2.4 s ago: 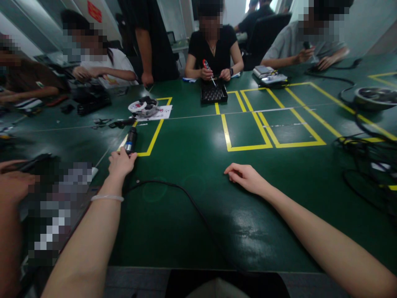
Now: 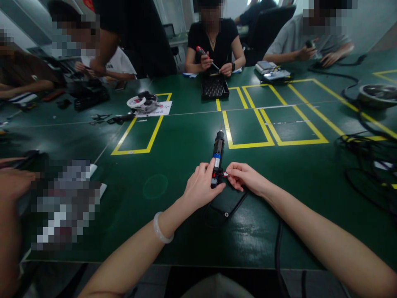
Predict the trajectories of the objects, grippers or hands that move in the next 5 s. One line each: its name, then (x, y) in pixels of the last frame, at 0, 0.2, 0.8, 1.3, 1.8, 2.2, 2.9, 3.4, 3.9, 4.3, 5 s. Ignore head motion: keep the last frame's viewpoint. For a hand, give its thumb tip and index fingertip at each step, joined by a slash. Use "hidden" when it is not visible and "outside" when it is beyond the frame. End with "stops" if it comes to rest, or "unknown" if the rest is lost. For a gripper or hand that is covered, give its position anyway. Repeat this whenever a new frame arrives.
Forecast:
black and blue corded electric screwdriver: (217, 156) (217, 157) (217, 156) (218, 156) (219, 155) (218, 156) (177, 149) (139, 141) (125, 140) (125, 139) (163, 146)
small orange plug-in piece: (226, 175) (226, 176) (222, 177) (222, 178) (221, 174) hidden hidden hidden hidden (125, 151) (161, 160)
left hand: (223, 184)/(216, 160) (222, 183)/(216, 160) (222, 183)/(216, 160) (225, 183)/(217, 160) (225, 180)/(218, 158) (222, 179)/(216, 157) (181, 168)/(174, 151) (146, 155)/(135, 146) (134, 152)/(121, 146) (129, 149)/(121, 147) (166, 161)/(159, 152)
right hand: (224, 170)/(229, 174) (224, 172)/(227, 174) (223, 180)/(222, 177) (223, 180)/(225, 178) (223, 180)/(221, 172) (227, 173)/(224, 168) (232, 166)/(229, 166) stops

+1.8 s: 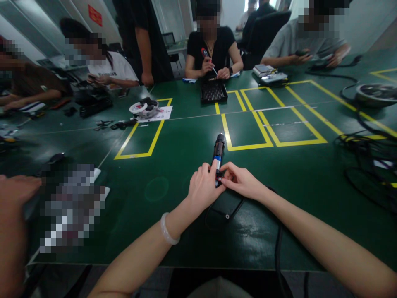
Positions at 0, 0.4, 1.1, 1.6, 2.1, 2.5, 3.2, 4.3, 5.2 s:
black and blue corded electric screwdriver: (218, 157) (217, 158) (178, 152) (141, 145) (128, 144) (128, 144) (164, 150) (222, 157) (221, 158)
small orange plug-in piece: (220, 175) hidden hidden hidden hidden (127, 155) (162, 163) (220, 176) (228, 177)
left hand: (224, 182)/(217, 160) (221, 181)/(215, 159) (181, 170)/(174, 154) (148, 159)/(138, 150) (136, 156)/(124, 150) (131, 153)/(124, 152) (166, 163)/(160, 155) (223, 180)/(218, 160) (223, 185)/(219, 162)
right hand: (222, 181)/(220, 174) (225, 174)/(223, 170) (231, 168)/(228, 168) (230, 168)/(228, 170) (230, 169)/(228, 171) (229, 170)/(227, 172) (229, 168)/(228, 169) (221, 176)/(224, 177) (227, 184)/(226, 182)

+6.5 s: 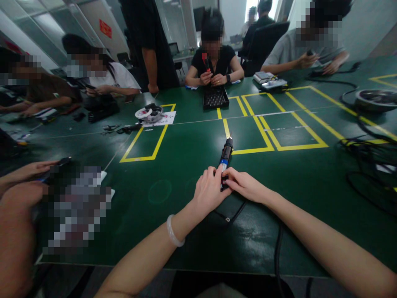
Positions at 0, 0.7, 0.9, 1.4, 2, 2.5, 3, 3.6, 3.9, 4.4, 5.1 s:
black and blue corded electric screwdriver: (225, 161) (214, 160) (198, 157) (154, 150) (142, 146) (145, 146) (175, 153) (215, 157) (225, 159) stops
small orange plug-in piece: (218, 180) (213, 179) (196, 177) (168, 167) (142, 158) (143, 157) (173, 167) (216, 175) (224, 177) (234, 176) (233, 180)
left hand: (230, 186)/(224, 166) (215, 182)/(211, 163) (198, 178)/(193, 161) (158, 164)/(151, 154) (147, 159)/(137, 151) (146, 157)/(142, 153) (177, 168)/(171, 159) (217, 176)/(212, 162) (228, 181)/(223, 164) (231, 188)/(225, 166) (229, 188)/(224, 166)
right hand: (226, 181)/(222, 179) (233, 171)/(231, 170) (234, 169)/(231, 169) (232, 171)/(230, 171) (231, 172)/(228, 172) (230, 174)/(228, 174) (231, 171)/(229, 172) (224, 178)/(220, 174) (225, 178)/(228, 178) (232, 171)/(236, 176) (234, 184)/(233, 180)

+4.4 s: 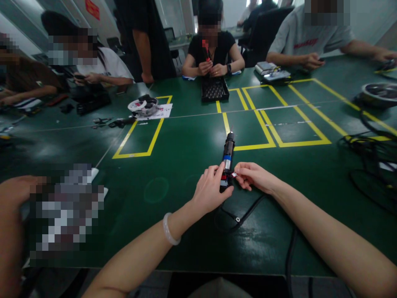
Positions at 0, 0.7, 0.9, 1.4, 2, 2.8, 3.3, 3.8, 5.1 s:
black and blue corded electric screwdriver: (228, 158) (227, 158) (227, 158) (228, 158) (228, 157) (181, 153) (141, 145) (134, 143) (213, 155)
small orange plug-in piece: (235, 175) (234, 179) (232, 179) (231, 179) (231, 179) (179, 173) (156, 165) (136, 158) (210, 176)
left hand: (231, 187)/(225, 163) (230, 187)/(224, 163) (230, 187)/(224, 163) (230, 187)/(225, 163) (235, 183)/(225, 161) (183, 174)/(176, 156) (146, 161)/(136, 151) (143, 158)/(128, 150) (212, 177)/(208, 161)
right hand: (233, 170)/(237, 174) (235, 183)/(233, 179) (235, 183)/(235, 181) (233, 182)/(243, 184) (237, 181)/(238, 186) (236, 178)/(234, 183) (235, 179)/(234, 183) (235, 179)/(232, 183) (226, 181)/(221, 176)

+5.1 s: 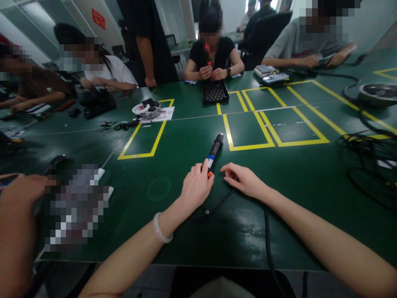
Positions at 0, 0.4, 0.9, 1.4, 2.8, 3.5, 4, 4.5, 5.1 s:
black and blue corded electric screwdriver: (213, 155) (225, 159) (225, 160) (225, 160) (227, 160) (222, 160) (180, 151) (143, 144) (137, 143)
small orange plug-in piece: (210, 175) (223, 177) (231, 177) (227, 179) (227, 182) (220, 182) hidden hidden (137, 157)
left hand: (212, 176)/(208, 160) (223, 183)/(220, 162) (224, 188)/(223, 165) (224, 189)/(222, 166) (227, 189)/(223, 166) (223, 184)/(217, 163) (182, 169)/(175, 155) (147, 158)/(138, 150) (144, 155)/(129, 152)
right hand: (226, 179)/(221, 174) (222, 180)/(223, 179) (230, 175)/(234, 177) (228, 180)/(228, 177) (227, 185)/(235, 187) (229, 181)/(232, 185) (230, 175)/(231, 179) stops

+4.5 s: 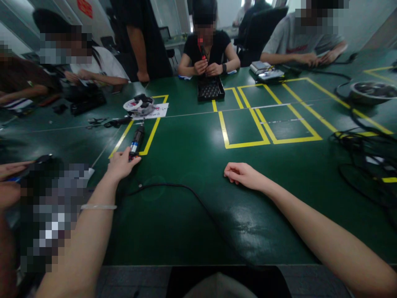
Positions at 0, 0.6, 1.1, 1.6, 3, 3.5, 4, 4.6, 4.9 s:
black and blue corded electric screwdriver: (136, 142) (129, 141) (132, 140) (168, 149) (225, 159) (225, 159) (225, 159) (226, 159) (218, 157)
small orange plug-in piece: hidden (129, 155) (129, 153) (165, 164) (227, 177) (226, 181) (223, 181) (223, 180) (214, 178)
left hand: (140, 157)/(130, 148) (136, 154)/(121, 151) (134, 152)/(126, 152) (170, 164)/(163, 159) (224, 187)/(220, 164) (223, 187)/(220, 163) (224, 188)/(220, 164) (227, 183)/(221, 164) (216, 181)/(212, 161)
right hand: (225, 174)/(226, 178) (225, 175)/(226, 179) (225, 175)/(225, 179) (225, 170)/(230, 178) (223, 173)/(229, 177) (226, 186)/(227, 184) (227, 184)/(226, 187) (226, 181)/(225, 182) (229, 168)/(232, 170)

